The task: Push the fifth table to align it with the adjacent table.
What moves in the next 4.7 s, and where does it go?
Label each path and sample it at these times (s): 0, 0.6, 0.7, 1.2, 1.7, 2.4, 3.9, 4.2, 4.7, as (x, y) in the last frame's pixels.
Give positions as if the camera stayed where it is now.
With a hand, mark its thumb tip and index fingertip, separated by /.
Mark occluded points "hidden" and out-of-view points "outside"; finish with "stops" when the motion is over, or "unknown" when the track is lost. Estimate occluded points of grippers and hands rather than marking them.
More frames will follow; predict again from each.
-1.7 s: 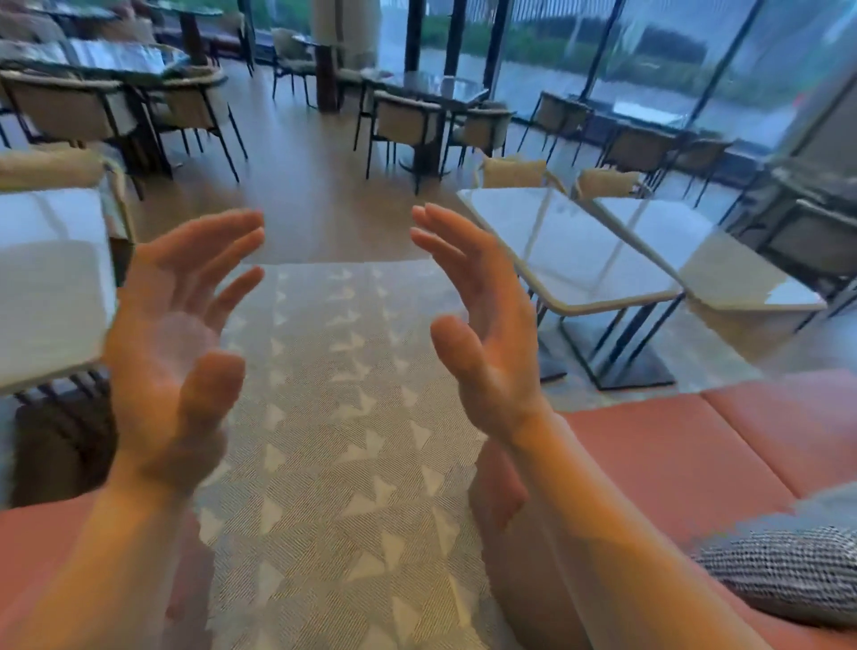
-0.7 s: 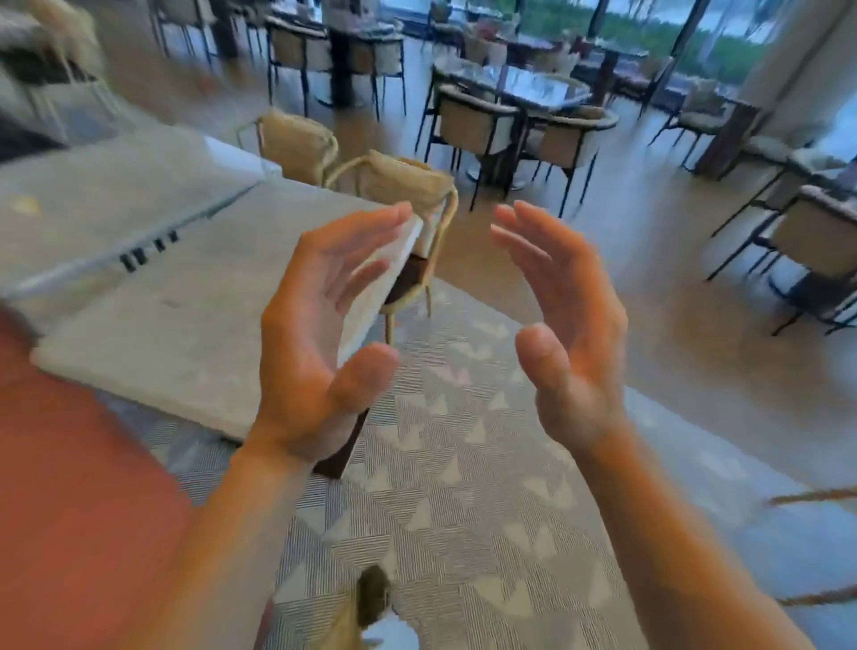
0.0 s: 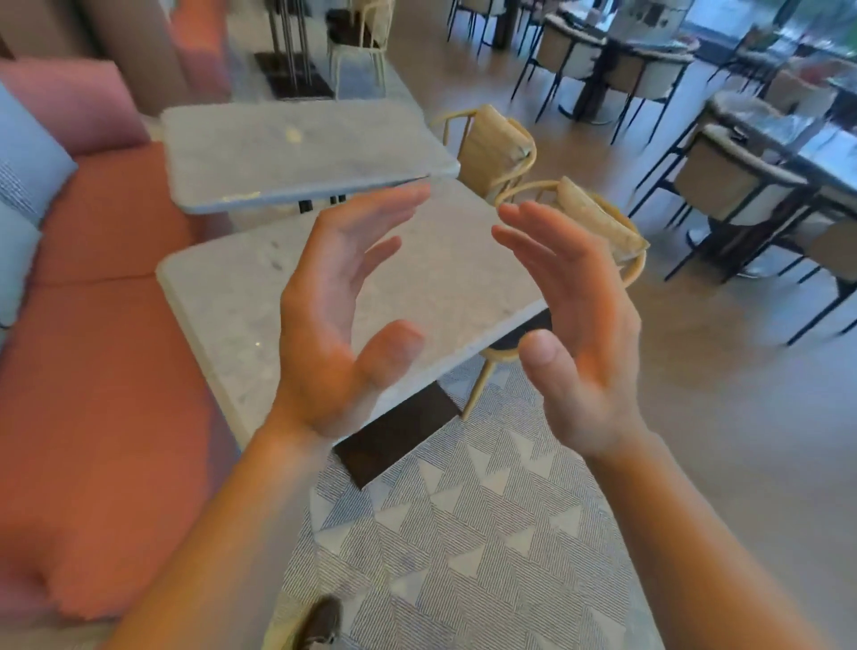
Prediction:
grey marble-top table: (368, 302) (368, 302) (368, 302) (364, 275) (359, 274) (361, 274) (350, 266) stops
left hand: (417, 293)/(416, 186) (548, 413)/(497, 349) (513, 395)/(466, 348) (422, 386)/(375, 352) (424, 388)/(369, 345) (412, 386)/(361, 342) (336, 376)/(302, 326) (332, 376)/(299, 326) (402, 367)/(374, 323)
right hand: (519, 307)/(512, 222) (582, 372)/(537, 320) (539, 361)/(503, 322) (421, 389)/(402, 344) (423, 389)/(397, 336) (414, 382)/(389, 334) (340, 375)/(331, 323) (338, 375)/(328, 323) (401, 362)/(391, 320)

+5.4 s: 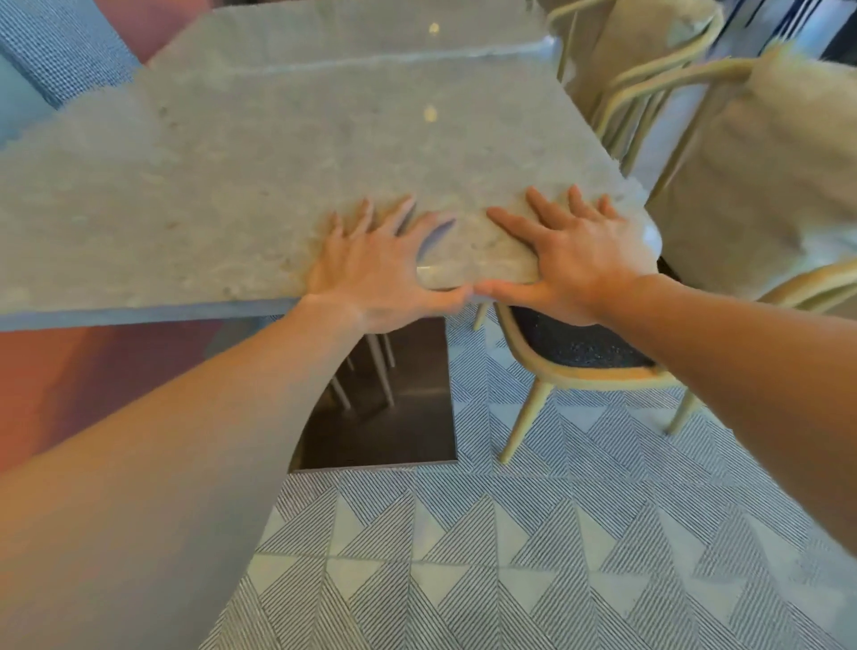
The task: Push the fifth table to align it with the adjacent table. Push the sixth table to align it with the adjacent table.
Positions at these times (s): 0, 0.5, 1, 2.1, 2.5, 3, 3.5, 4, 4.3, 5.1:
grey marble-top table: (315, 174) (309, 172) (325, 170) (300, 180) (300, 180) (300, 180) (300, 180) (300, 180) (300, 180) (299, 222)
left hand: (481, 292)/(454, 210) (502, 263)/(464, 188) (500, 268)/(462, 193) unknown
right hand: (477, 287)/(489, 201) (498, 263)/(499, 185) (516, 251)/(497, 190) unknown

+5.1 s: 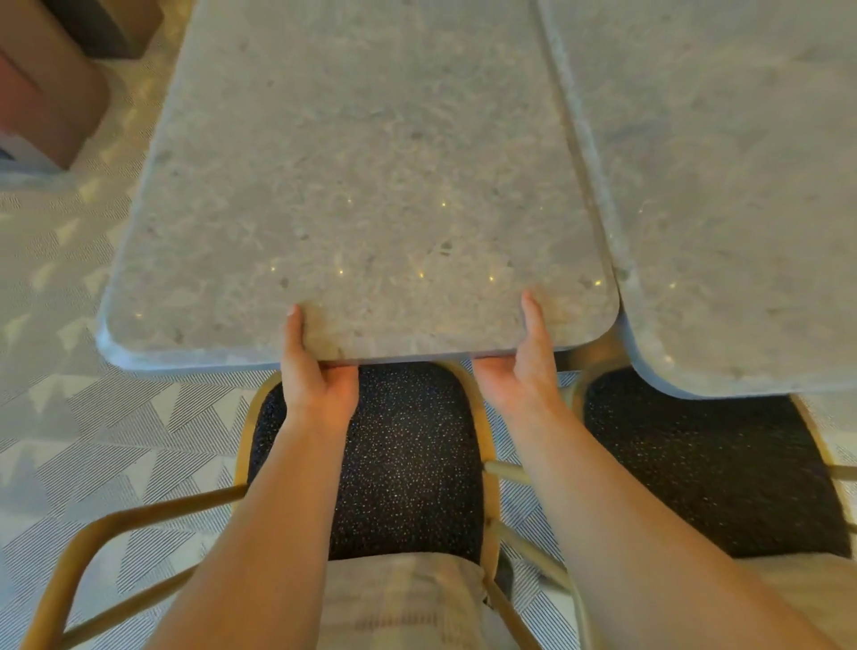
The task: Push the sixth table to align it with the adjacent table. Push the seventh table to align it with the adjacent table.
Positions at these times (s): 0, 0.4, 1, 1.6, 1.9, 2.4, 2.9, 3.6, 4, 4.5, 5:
grey marble-top table: (368, 141) (370, 137) (366, 148) (366, 156) (372, 160) (373, 159) (373, 159) hidden hidden hidden hidden
left hand: (305, 301)/(323, 298) (315, 310)/(323, 307) (313, 344)/(320, 342) (311, 367)/(320, 357) (309, 374)/(320, 364) outside unknown
right hand: (513, 289)/(495, 291) (512, 293)/(498, 294) (521, 325)/(504, 324) (523, 347)/(511, 348) (525, 355)/(509, 360) (375, 620)/(342, 482) unknown

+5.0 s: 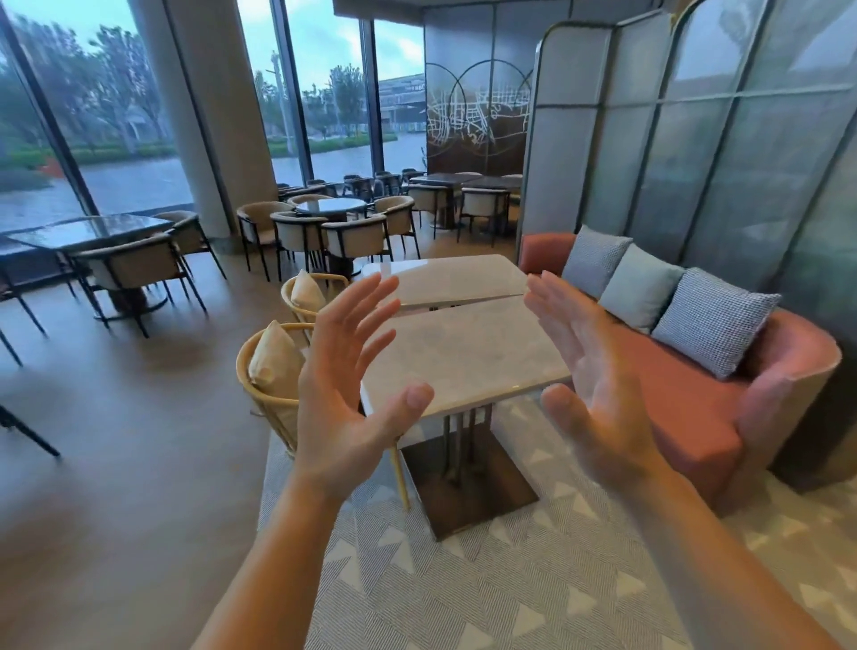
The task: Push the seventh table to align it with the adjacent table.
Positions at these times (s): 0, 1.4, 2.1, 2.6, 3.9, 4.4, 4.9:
left hand: (434, 371)/(384, 275) (474, 384)/(453, 362) (479, 400)/(458, 375) (477, 400)/(458, 375) (441, 393)/(431, 366) (434, 389)/(425, 364) (433, 390)/(424, 365)
right hand: (548, 379)/(534, 274) (475, 380)/(473, 361) (481, 402)/(472, 375) (480, 401)/(469, 377) (447, 392)/(442, 369) (439, 390)/(437, 365) (440, 389)/(440, 366)

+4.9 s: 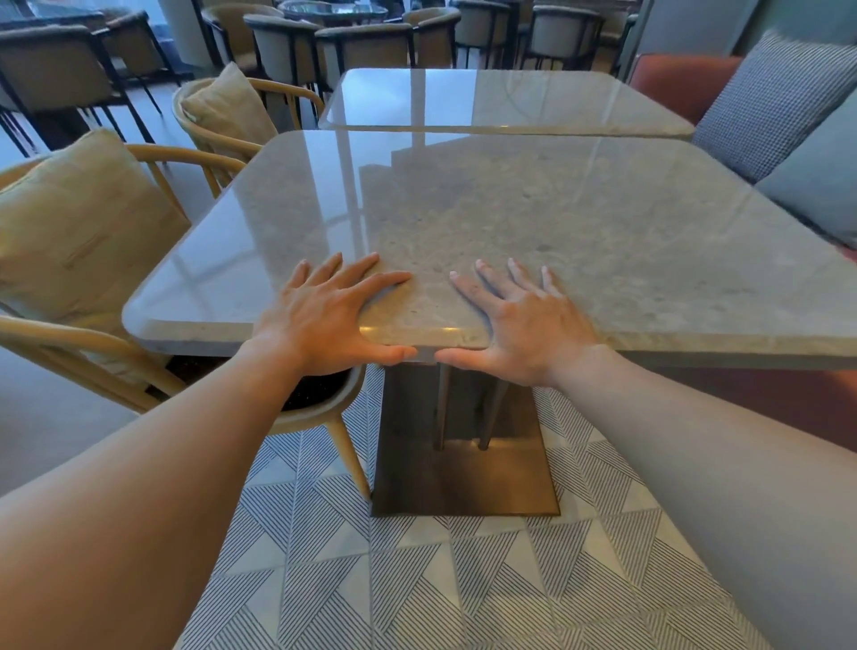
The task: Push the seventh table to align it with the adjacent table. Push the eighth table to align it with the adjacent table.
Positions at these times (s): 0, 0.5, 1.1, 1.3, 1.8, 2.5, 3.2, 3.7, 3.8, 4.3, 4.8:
grey marble-top table: (495, 228) (490, 229) (504, 227) (509, 223) (483, 233) (504, 248) stops
left hand: (418, 348)/(406, 266) (648, 374)/(635, 275) (667, 353)/(645, 265) (659, 349)/(647, 259) (709, 318)/(650, 255) unknown
right hand: (439, 352)/(452, 274) (674, 350)/(652, 283) (691, 336)/(661, 260) (694, 333)/(662, 257) (689, 317)/(679, 251) unknown

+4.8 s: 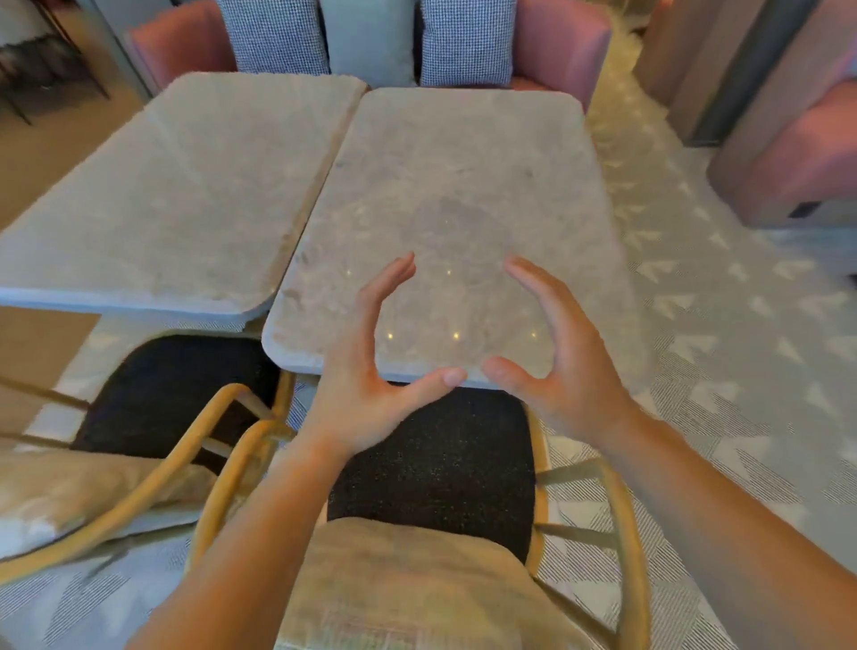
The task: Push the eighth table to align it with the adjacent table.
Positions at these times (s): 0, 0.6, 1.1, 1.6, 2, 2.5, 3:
left hand: (467, 363)/(409, 257) (437, 381)/(417, 303) (440, 383)/(420, 302) (439, 378)/(420, 297) (435, 363)/(418, 287) (438, 349)/(419, 276) (444, 340)/(420, 276)
right hand: (473, 358)/(501, 270) (444, 375)/(474, 316) (443, 377)/(473, 312) (444, 372)/(474, 309) (442, 359)/(470, 295) (444, 344)/(470, 284) (444, 338)/(469, 283)

